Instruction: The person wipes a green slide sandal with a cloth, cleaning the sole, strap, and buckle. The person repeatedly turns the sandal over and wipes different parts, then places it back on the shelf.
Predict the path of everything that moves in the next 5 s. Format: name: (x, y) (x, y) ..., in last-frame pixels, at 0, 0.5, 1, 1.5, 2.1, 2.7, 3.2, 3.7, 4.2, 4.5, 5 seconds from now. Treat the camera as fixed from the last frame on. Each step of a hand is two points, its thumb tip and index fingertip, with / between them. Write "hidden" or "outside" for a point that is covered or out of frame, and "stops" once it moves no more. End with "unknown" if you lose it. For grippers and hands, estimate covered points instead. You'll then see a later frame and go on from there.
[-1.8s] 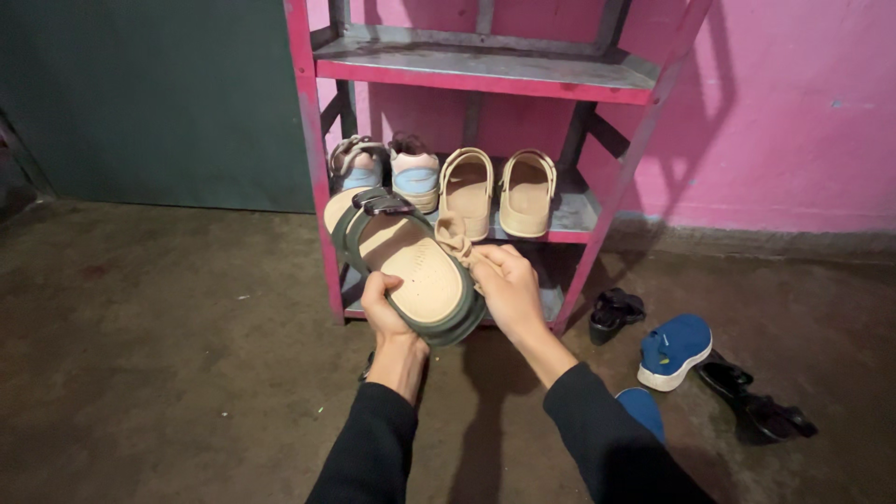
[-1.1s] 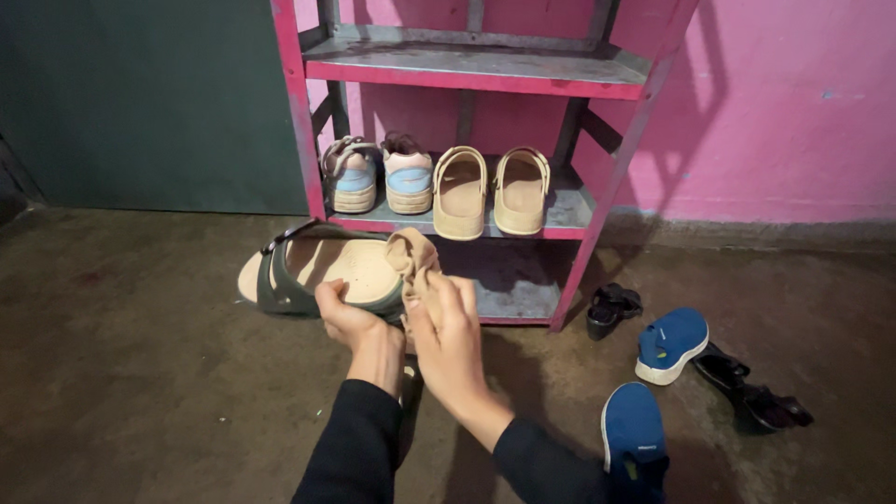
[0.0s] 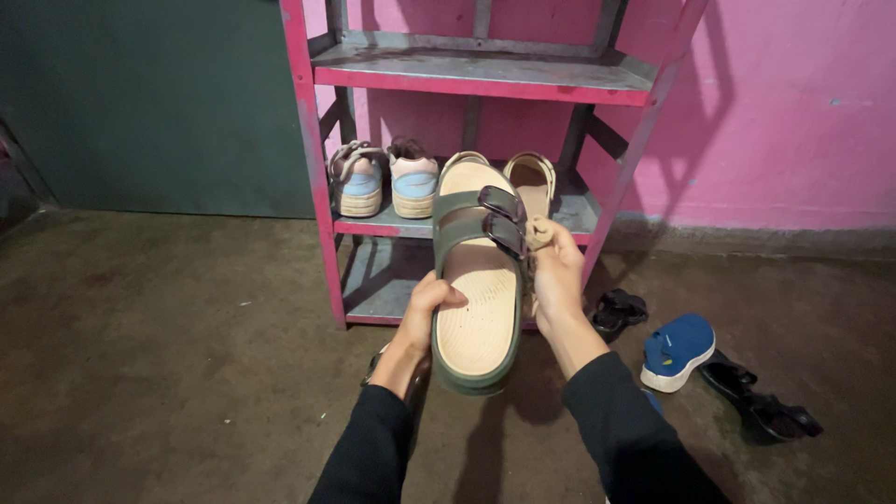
green slide sandal with buckles: (479, 269) (482, 286) (423, 254) (474, 268) (465, 282) (423, 263) (476, 287) (471, 297) (489, 279) (445, 285) (406, 290)
beige cloth: (539, 245) (554, 232) (488, 302) (533, 259) (533, 230) (480, 291) (545, 270) (536, 287) (543, 295) (512, 286) (509, 275)
left hand: (455, 292)/(462, 285) (454, 307)/(466, 289) (412, 277)/(412, 271) (450, 294)/(456, 271) (438, 304)/(448, 286) (409, 280)/(412, 277) (440, 318)/(459, 288) (448, 293)/(439, 288) (452, 250)/(466, 273) (416, 239)/(455, 244) (397, 243)/(419, 221)
right hand: (538, 233)/(532, 219) (552, 225)/(548, 220) (483, 281)/(469, 273) (533, 258)/(524, 254) (533, 236)/(525, 232) (483, 279)/(471, 280) (558, 213)/(530, 220) (529, 239)/(532, 241) (554, 245)/(565, 245) (509, 245)/(518, 243) (508, 266)/(517, 254)

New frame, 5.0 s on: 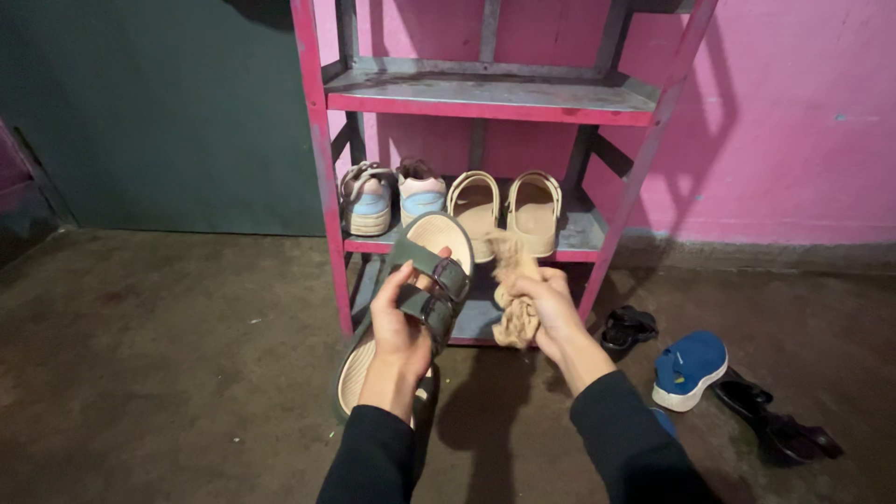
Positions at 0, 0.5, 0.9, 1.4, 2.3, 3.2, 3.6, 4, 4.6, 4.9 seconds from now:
green slide sandal with buckles: (413, 311) (402, 316) (425, 309) (415, 309) (442, 321) (443, 329) stops
beige cloth: (515, 294) (492, 300) (498, 305) (503, 295) (428, 342) (428, 317) (435, 291) (512, 247) (425, 296) (505, 248)
left hand: (404, 265)/(425, 242) (434, 268)/(442, 247) (415, 270)/(434, 242) (447, 294)/(443, 249) (511, 357)/(508, 318) (513, 352)/(512, 325) (512, 357)/(512, 354) (517, 365)/(504, 313) (516, 360)/(518, 337) (513, 363)/(504, 300)
right hand: (514, 285)/(523, 273) (495, 308)/(485, 265) (517, 267)/(498, 254) (503, 278)/(520, 250) (447, 351)/(418, 335) (434, 337)/(414, 323) (452, 302)/(434, 283) (504, 266)/(493, 251) (443, 308)/(424, 283) (509, 263)/(500, 243)

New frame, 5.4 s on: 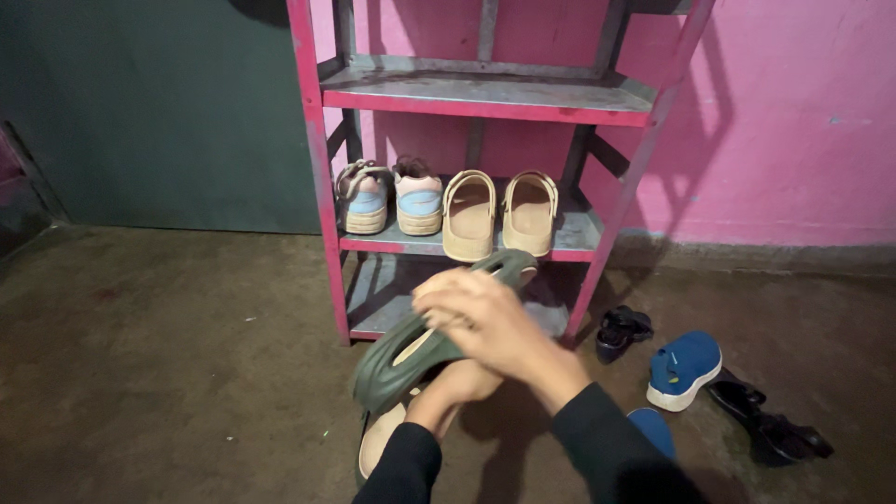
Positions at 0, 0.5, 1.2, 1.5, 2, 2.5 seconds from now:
green slide sandal with buckles: (438, 330) (441, 323) (435, 250) (441, 242) (436, 242) (442, 215)
beige cloth: (440, 314) (464, 240) (464, 174) (423, 197) (493, 155) (428, 195)
left hand: (501, 363)/(504, 327) (521, 339)/(514, 289) (517, 292)/(505, 300) (525, 287)/(525, 291) (517, 277)/(513, 251) (517, 268)/(524, 264)
right hand: (432, 323)/(420, 309) (474, 250)/(458, 225) (459, 188)/(474, 129) (430, 224)/(418, 180) (494, 164)/(498, 132) (439, 219)/(422, 178)

